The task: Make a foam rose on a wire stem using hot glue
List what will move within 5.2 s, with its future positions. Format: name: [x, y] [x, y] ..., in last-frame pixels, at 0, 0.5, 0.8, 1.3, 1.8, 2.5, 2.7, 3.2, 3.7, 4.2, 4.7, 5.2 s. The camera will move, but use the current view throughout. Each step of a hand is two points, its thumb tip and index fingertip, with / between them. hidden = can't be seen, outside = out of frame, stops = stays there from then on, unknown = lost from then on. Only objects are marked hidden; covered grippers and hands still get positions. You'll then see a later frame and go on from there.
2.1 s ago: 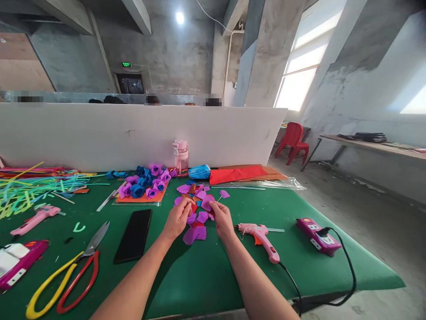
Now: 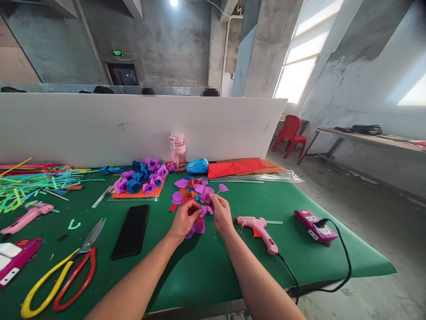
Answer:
wire stem with purple foam bud: [206, 196] [209, 196] [207, 197] [206, 197] [206, 197] [206, 197] [206, 197] [203, 196] [199, 193] [199, 195] [197, 196] [194, 198]
left hand: [205, 210]/[201, 211] [206, 210]/[202, 212] [207, 211]/[202, 213] [207, 211]/[202, 213] [206, 210]/[201, 213] [206, 211]/[202, 213] [207, 211]/[201, 213] [206, 210]/[200, 212] [203, 208]/[198, 210] [192, 200]/[192, 201] stops
right hand: [209, 194]/[206, 200] [214, 193]/[211, 201] [211, 194]/[209, 202] [209, 194]/[204, 200] [210, 194]/[205, 200] [210, 194]/[206, 202] [210, 194]/[205, 200] [207, 196]/[203, 197] [198, 205]/[200, 198] [198, 207]/[201, 198] [197, 210]/[198, 201] [195, 212]/[198, 201]

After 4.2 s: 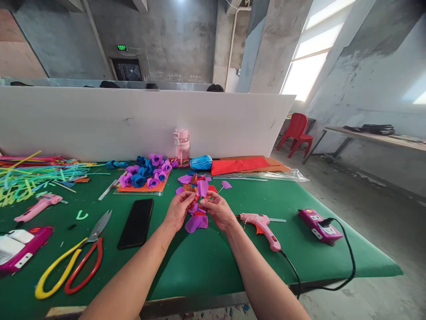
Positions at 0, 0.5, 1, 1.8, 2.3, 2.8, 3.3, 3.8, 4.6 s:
wire stem with purple foam bud: [202, 190] [200, 191] [198, 193] [195, 194] [197, 193] [196, 194] [195, 195] [195, 195] [198, 204]
left hand: [196, 195]/[196, 196] [198, 197]/[198, 197] [198, 198]/[196, 198] [198, 200]/[196, 199] [198, 201]/[197, 198] [199, 201]/[200, 199] [199, 201]/[200, 199] [199, 201]/[197, 201] [203, 206]/[201, 205]
right hand: [202, 202]/[205, 193] [201, 204]/[202, 196] [198, 206]/[201, 196] [197, 207]/[199, 197] [200, 207]/[199, 197] [199, 207]/[198, 199] [199, 208]/[197, 200] [199, 208]/[197, 200] [198, 204]/[197, 204]

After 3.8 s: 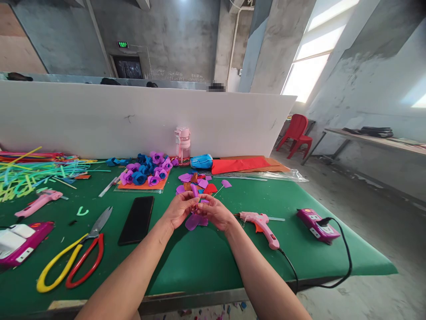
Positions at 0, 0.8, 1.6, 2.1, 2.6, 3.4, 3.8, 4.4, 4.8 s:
wire stem with purple foam bud: [196, 193] [198, 202] [197, 200] [197, 198] [198, 196] [193, 189] [180, 172] [189, 177] [189, 182]
purple foam petal: hidden hidden hidden hidden hidden hidden hidden [189, 225] [199, 214]
left hand: [200, 199]/[198, 198] [204, 203]/[202, 202] [200, 199]/[196, 197] [199, 197]/[197, 192] [199, 196]/[197, 199] [198, 195]/[198, 198] [184, 187]/[185, 191] [186, 191]/[185, 193] [192, 197]/[190, 198]
right hand: [200, 205]/[197, 197] [199, 202]/[197, 201] [197, 202]/[196, 203] [197, 201]/[197, 203] [197, 202]/[197, 202] [198, 199]/[197, 202] [200, 203]/[199, 206] [196, 219]/[198, 218] [204, 213]/[204, 217]

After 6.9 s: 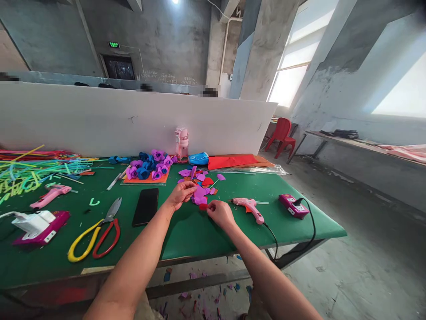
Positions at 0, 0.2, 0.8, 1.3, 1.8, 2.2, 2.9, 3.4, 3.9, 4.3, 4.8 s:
wire stem with purple foam bud: [192, 174] [196, 175] [210, 189] [215, 197] [211, 195] [212, 195] [213, 198] stops
purple foam petal: [200, 198] [200, 198] [205, 208] [206, 215] [204, 213] [205, 213] [205, 216] stops
red foam petal: [204, 207] [206, 190] hidden hidden hidden hidden hidden hidden hidden hidden hidden
pink hot glue gun: [250, 205] [250, 205] [250, 205] [251, 206] [249, 208] [249, 208] [250, 217] [229, 216] [224, 218] stops
left hand: [199, 188]/[195, 189] [200, 189]/[196, 191] [209, 204]/[205, 204] [210, 211]/[205, 209] [208, 210]/[203, 208] [207, 210]/[202, 207] [209, 215]/[202, 213] stops
right hand: [211, 209]/[208, 209] [210, 195]/[209, 196] [205, 209]/[209, 213] [258, 205]/[261, 211] [252, 211]/[254, 216] [248, 210]/[252, 216] [249, 221]/[246, 226] [232, 224]/[228, 221] [226, 226]/[223, 217] stops

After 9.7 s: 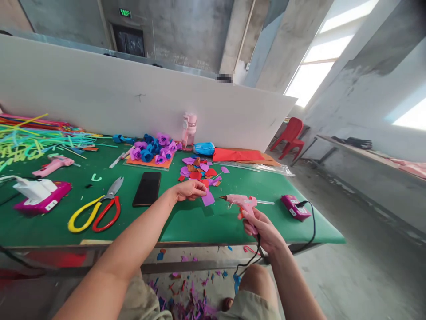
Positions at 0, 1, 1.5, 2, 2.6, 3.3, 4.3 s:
wire stem with purple foam bud: [215, 181] [197, 159] [202, 179] [208, 176] [215, 172] stops
purple foam petal: [208, 198] [201, 175] [202, 186] [217, 170] stops
pink hot glue gun: [246, 204] [256, 199] stops
left hand: [209, 195]/[204, 194] [201, 172]/[198, 174] [202, 180]/[202, 181] unknown
right hand: [244, 211]/[244, 213] [207, 205]/[203, 196] [203, 181]/[202, 182] [220, 171]/[214, 175] stops

